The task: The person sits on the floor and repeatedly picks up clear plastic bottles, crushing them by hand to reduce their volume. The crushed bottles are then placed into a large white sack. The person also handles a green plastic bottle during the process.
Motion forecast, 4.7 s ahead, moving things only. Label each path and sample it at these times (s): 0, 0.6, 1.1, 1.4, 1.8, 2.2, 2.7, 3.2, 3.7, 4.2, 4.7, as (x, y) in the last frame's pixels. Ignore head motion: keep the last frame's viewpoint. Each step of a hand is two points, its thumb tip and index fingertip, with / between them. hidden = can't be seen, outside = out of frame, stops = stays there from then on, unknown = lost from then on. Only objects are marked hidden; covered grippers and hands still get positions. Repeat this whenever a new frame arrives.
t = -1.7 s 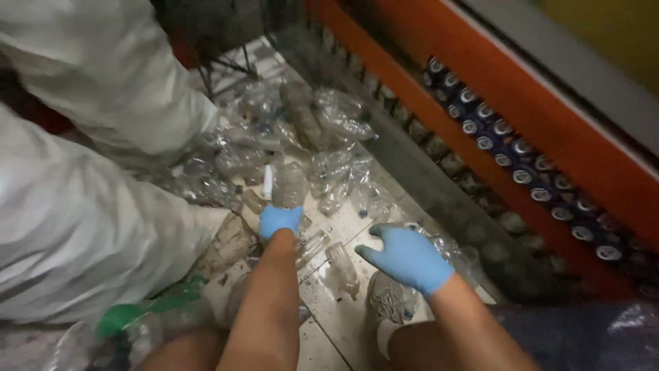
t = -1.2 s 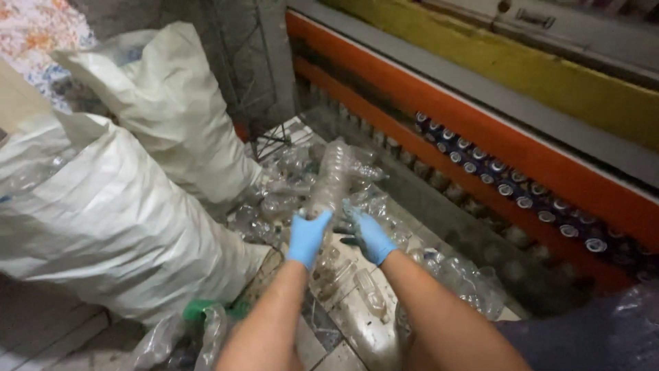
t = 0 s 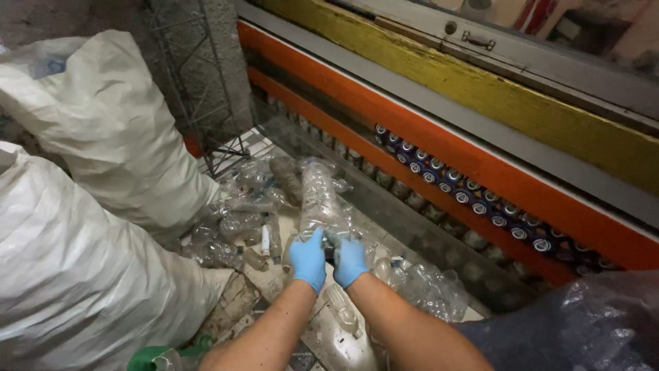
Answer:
large clear plastic bottle with blue neck: (319, 203) (326, 198) (314, 205) (326, 216) (325, 230) (324, 246) (323, 254) (316, 264) (322, 264) (324, 263) (326, 234)
left hand: (331, 222)/(319, 228) (328, 224)/(321, 224) (320, 220)/(305, 223) (328, 225)/(318, 225) (326, 224)/(312, 225) (320, 214)/(315, 225) (318, 216)/(314, 219) (319, 216)/(314, 217) (317, 222)/(311, 218) (320, 221)/(317, 211) (327, 219)/(322, 219)
right hand: (329, 220)/(329, 220) (336, 235)/(331, 232) (321, 233)/(323, 233) (335, 230)/(328, 230) (326, 230)/(320, 228) (321, 219)/(320, 225) (334, 219)/(333, 213) (314, 230)/(309, 230) (320, 229)/(321, 226) (337, 217)/(333, 212) (331, 210)/(330, 212)

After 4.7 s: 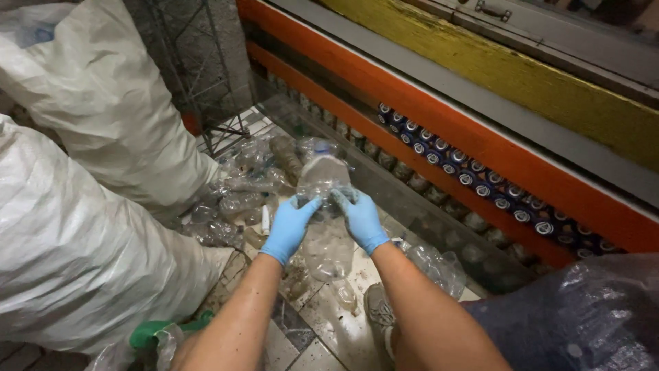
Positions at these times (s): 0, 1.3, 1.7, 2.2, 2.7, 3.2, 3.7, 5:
large clear plastic bottle with blue neck: (326, 214) (326, 173) (324, 167) (323, 150) (320, 151) (321, 158) (326, 148) (284, 165)
left hand: (328, 199)/(322, 199) (332, 211)/(328, 207) (324, 201)/(319, 201) (324, 199)/(320, 201) (313, 198)/(310, 196) (325, 194)/(321, 197) (321, 194)/(320, 201) (287, 185)/(307, 184)
right hand: (332, 190)/(332, 193) (348, 183)/(344, 186) (337, 187)/(336, 193) (328, 196)/(330, 200) (322, 202)/(328, 204) (322, 198)/(326, 204) (329, 191)/(328, 194) (312, 244)/(316, 241)

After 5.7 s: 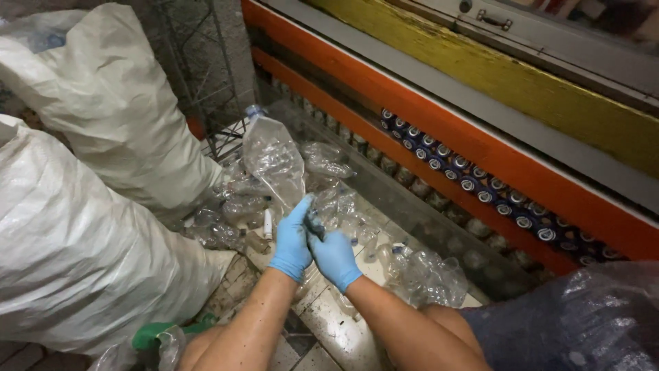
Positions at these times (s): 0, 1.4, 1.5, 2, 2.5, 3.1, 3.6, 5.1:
large clear plastic bottle with blue neck: (280, 170) (298, 185) (304, 181) (282, 203) (282, 218) (267, 229) (277, 225) (284, 204)
left hand: (312, 197)/(311, 210) (337, 234)/(339, 219) (321, 232)/(337, 214) (287, 183)/(286, 182) (269, 181)/(269, 195) (235, 180)/(242, 199) (264, 171)/(267, 173) (315, 187)/(296, 200)
right hand: (307, 234)/(313, 250) (325, 248)/(298, 232) (312, 246)/(293, 222) (290, 259)/(296, 255) (284, 272)/(291, 261) (280, 280)/(280, 278) (286, 278)/(288, 273) (300, 255)/(307, 256)

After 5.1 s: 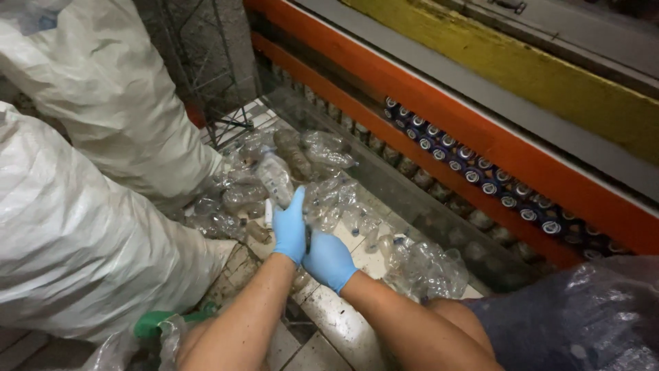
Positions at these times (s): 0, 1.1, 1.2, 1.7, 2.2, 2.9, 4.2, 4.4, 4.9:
large clear plastic bottle with blue neck: (283, 196) (298, 207) (297, 210) (326, 214) (320, 218) (335, 199) (327, 202) (326, 203) (331, 206)
left hand: (315, 179)/(295, 192) (288, 213)/(282, 170) (296, 173)/(285, 167) (348, 222)/(337, 197) (341, 219)/(330, 201) (332, 225)/(341, 199) (316, 200)/(324, 210) (312, 201)/(321, 213) (319, 204)/(318, 219)
right hand: (300, 247)/(307, 248) (298, 231)/(309, 240) (292, 225)/(300, 236) (311, 215)/(302, 224) (323, 212)/(313, 217) (339, 196)/(329, 194) (316, 205)/(319, 203) (313, 205)/(318, 204) (324, 205)/(318, 203)

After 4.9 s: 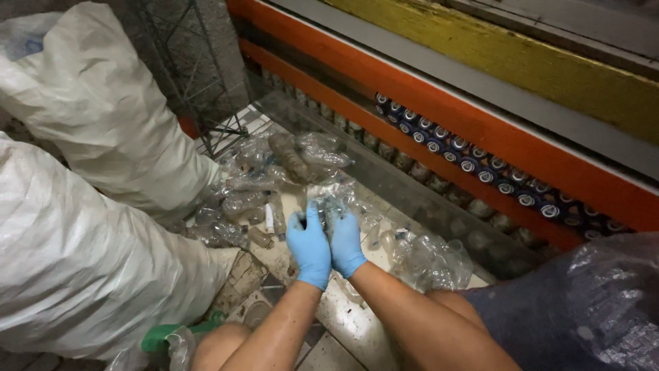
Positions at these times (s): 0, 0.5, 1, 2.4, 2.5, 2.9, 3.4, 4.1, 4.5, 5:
large clear plastic bottle with blue neck: (327, 204) (314, 206) (316, 207) (296, 195) (293, 196) (305, 193) (307, 231) (327, 235) stops
left hand: (315, 203)/(315, 218) (301, 175)/(314, 183) (300, 187)/(305, 206) (275, 177)/(287, 184) (266, 181)/(276, 186) (277, 180)/(279, 180) (307, 198)/(314, 213) (324, 204)/(336, 204) (320, 214)/(330, 213) (326, 212)/(337, 207)
right hand: (319, 203)/(314, 202) (312, 190)/(313, 194) (316, 209)/(311, 212) (302, 204)/(312, 197) (306, 209)/(315, 202) (306, 205)/(327, 192) (286, 255)/(305, 236) (326, 252)/(329, 186) (332, 260)/(334, 183) (332, 236)/(335, 178)

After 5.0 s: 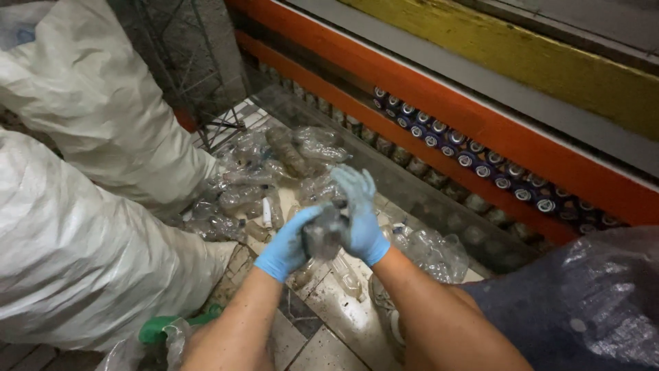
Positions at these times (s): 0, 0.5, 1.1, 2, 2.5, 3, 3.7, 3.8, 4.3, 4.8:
large clear plastic bottle with blue neck: (324, 231) (319, 198) (323, 197) (322, 199) (310, 194) (119, 330) hidden hidden hidden hidden
left hand: (323, 207)/(333, 201) (284, 180)/(313, 173) (270, 169)/(286, 161) (309, 187)/(314, 199) (289, 175)/(294, 182) (95, 304)/(92, 339) (178, 365)/(170, 361) (160, 361)/(161, 356) (231, 211)/(231, 214) (313, 260)/(299, 264)
right hand: (328, 230)/(331, 172) (297, 217)/(325, 164) (306, 205)/(315, 179) (332, 185)/(329, 202) (319, 183)/(315, 184) (333, 193)/(321, 195) (319, 210)/(315, 210) (325, 207)/(319, 207) (330, 198)/(330, 202) (350, 193)/(361, 195)

